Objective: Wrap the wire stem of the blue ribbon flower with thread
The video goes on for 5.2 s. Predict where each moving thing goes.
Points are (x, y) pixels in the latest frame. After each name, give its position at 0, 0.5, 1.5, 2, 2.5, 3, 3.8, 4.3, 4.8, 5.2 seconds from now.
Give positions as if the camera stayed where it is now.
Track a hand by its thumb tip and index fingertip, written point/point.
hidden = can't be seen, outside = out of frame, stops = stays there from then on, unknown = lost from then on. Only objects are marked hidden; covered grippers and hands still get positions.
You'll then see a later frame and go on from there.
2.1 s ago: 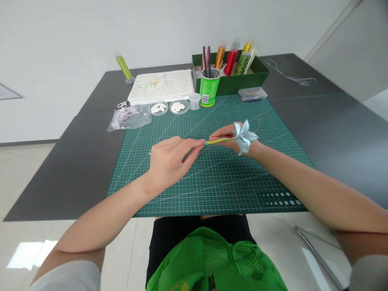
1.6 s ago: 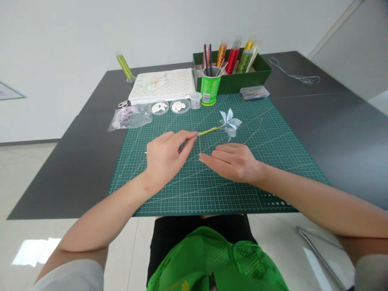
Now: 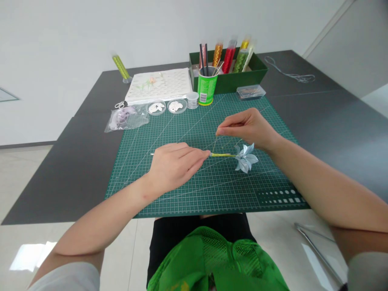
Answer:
blue ribbon flower with wire stem: (235, 156) (235, 162) (238, 161) (233, 139) (214, 124) (210, 149) (235, 158) (220, 125) (214, 129) (209, 150)
thin green thread: (215, 141) (218, 146) (217, 145) (207, 146) (196, 148) (203, 147) (213, 146) (202, 141) (198, 150) (203, 152)
left hand: (206, 158)/(208, 155) (209, 162)/(210, 160) (209, 161)/(210, 158) (200, 147)/(201, 147) (189, 138)/(192, 138) (198, 153)/(199, 155) (207, 158)/(207, 157) (193, 139)/(195, 139) (193, 140)/(194, 141) (197, 152)/(198, 157)
right hand: (213, 134)/(215, 135) (217, 135)/(221, 139) (216, 136)/(219, 136) (208, 140)/(210, 143) (201, 160)/(201, 163) (212, 148)/(214, 151) (213, 137)/(215, 139) (204, 145)/(205, 150) (204, 158)/(206, 163) (212, 147)/(212, 152)

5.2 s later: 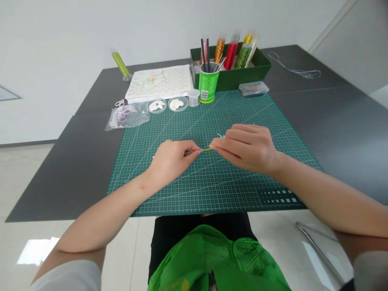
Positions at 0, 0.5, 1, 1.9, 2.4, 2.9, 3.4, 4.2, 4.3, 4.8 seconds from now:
blue ribbon flower with wire stem: (210, 149) (231, 170) (240, 171) (239, 157) (218, 118) (215, 136) (233, 172) (239, 149) (233, 134) (210, 110)
thin green thread: (204, 151) (211, 155) (214, 155) (215, 145) (203, 138) (202, 150) (211, 161) (202, 149) (201, 148) (197, 141)
left hand: (198, 151)/(199, 156) (206, 169)/(207, 176) (211, 170)/(211, 173) (208, 158)/(208, 160) (198, 136)/(195, 137) (197, 145)/(197, 148) (209, 172)/(208, 179) (211, 157)/(209, 160) (206, 147)/(205, 149) (189, 129)/(190, 128)
right hand: (213, 146)/(213, 151) (213, 141)/(215, 146) (212, 146)/(214, 147) (213, 138)/(219, 140) (208, 141)/(208, 145) (209, 157)/(209, 161) (213, 152)/(214, 155) (207, 146)/(210, 148) (206, 144)/(209, 147) (204, 156)/(201, 156)

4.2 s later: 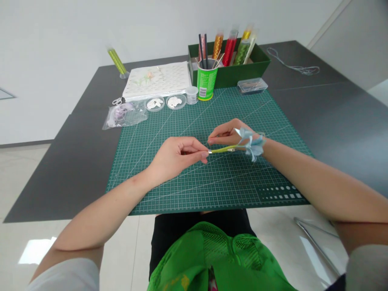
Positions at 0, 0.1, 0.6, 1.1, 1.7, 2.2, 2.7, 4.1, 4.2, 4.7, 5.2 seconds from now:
blue ribbon flower with wire stem: (238, 146) (231, 131) (208, 107) (217, 135) (233, 153) (225, 154) (234, 157) (235, 153) (236, 154) (236, 143) (232, 139)
thin green thread: (201, 147) (200, 145) (195, 139) (204, 145) (217, 129) (216, 134) (215, 135) (215, 131) (215, 131) hidden hidden
left hand: (209, 154)/(208, 157) (205, 144)/(204, 147) (187, 127)/(188, 126) (195, 142)/(197, 139) (207, 156)/(209, 152) (206, 156)/(206, 155) (209, 160)/(211, 157) (206, 153)/(208, 152) (207, 153)/(209, 152) (203, 148)/(208, 142) (201, 144)/(206, 140)
right hand: (206, 143)/(208, 145) (205, 142)/(208, 144) (203, 153)/(200, 154) (215, 153)/(205, 153) (223, 117)/(215, 116) (226, 124)/(215, 124) (224, 120)/(214, 120) (224, 115)/(217, 115) (224, 116)/(217, 115) (211, 135)/(207, 136) (220, 111)/(214, 107)

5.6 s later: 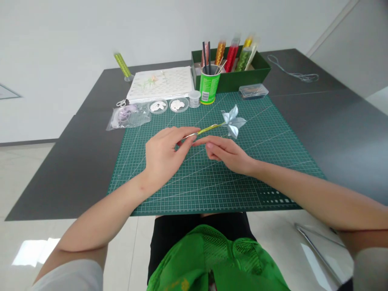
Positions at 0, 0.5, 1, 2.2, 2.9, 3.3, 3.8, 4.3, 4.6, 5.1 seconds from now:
blue ribbon flower with wire stem: (222, 124) (220, 133) (234, 158) (216, 120) (224, 145) (234, 155) (235, 143) (231, 133) (227, 128) (223, 134)
thin green thread: hidden (201, 148) (216, 138) (193, 146) (211, 135) (213, 137) hidden hidden hidden hidden
left hand: (194, 136)/(199, 132) (194, 139)/(195, 138) (210, 157)/(209, 157) (187, 129)/(189, 129) (201, 146)/(199, 147) (207, 156)/(208, 154) (203, 147)/(208, 141) (199, 140)/(204, 136) stops
right hand: (204, 146)/(191, 147) (211, 163)/(202, 169) (224, 122)/(216, 127) (201, 166)/(191, 166) (225, 132)/(212, 130) (222, 125)/(213, 128) (211, 142)/(206, 148) (229, 107)/(228, 109) (206, 149)/(192, 144) (208, 168)/(200, 170)

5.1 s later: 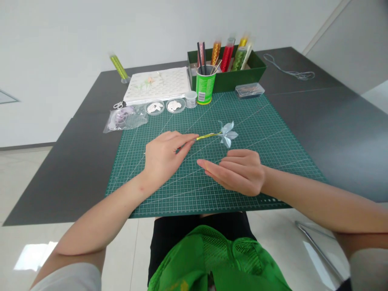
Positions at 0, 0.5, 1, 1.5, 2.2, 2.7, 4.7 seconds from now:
blue ribbon flower with wire stem: (218, 134) (230, 160) (233, 159) (236, 149) (227, 133) (217, 127) (232, 138)
thin green thread: hidden (209, 143) (211, 142) hidden hidden (196, 144) (221, 158)
left hand: (193, 141)/(198, 137) (205, 158)/(207, 156) (206, 158)/(206, 156) (201, 152)/(205, 145) (195, 141)/(200, 137) (190, 138)/(194, 134) (196, 146)/(203, 140)
right hand: (204, 169)/(195, 171) (216, 132)/(207, 135) (217, 127)/(208, 132) (208, 142)/(205, 146) (214, 123)/(208, 110) (199, 160)/(195, 157) (206, 137)/(202, 149)

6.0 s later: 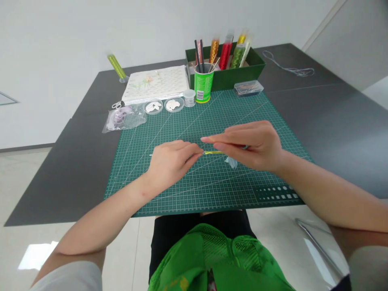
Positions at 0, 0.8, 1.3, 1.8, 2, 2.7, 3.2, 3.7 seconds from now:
blue ribbon flower with wire stem: (222, 153) (233, 159) (226, 137) (221, 129) (222, 129) (215, 128) (222, 156) (230, 162)
thin green thread: (204, 146) (209, 142) hidden hidden hidden (196, 145) (206, 147) (210, 144)
left hand: (202, 152)/(198, 154) (205, 158)/(204, 158) (195, 143)/(197, 137) (191, 137)/(197, 134) (191, 138)/(197, 135) (190, 139)/(194, 133) (201, 154)/(198, 156) (204, 158)/(203, 159)
right hand: (214, 146)/(201, 146) (212, 129)/(204, 131) (205, 147)/(199, 153) unknown

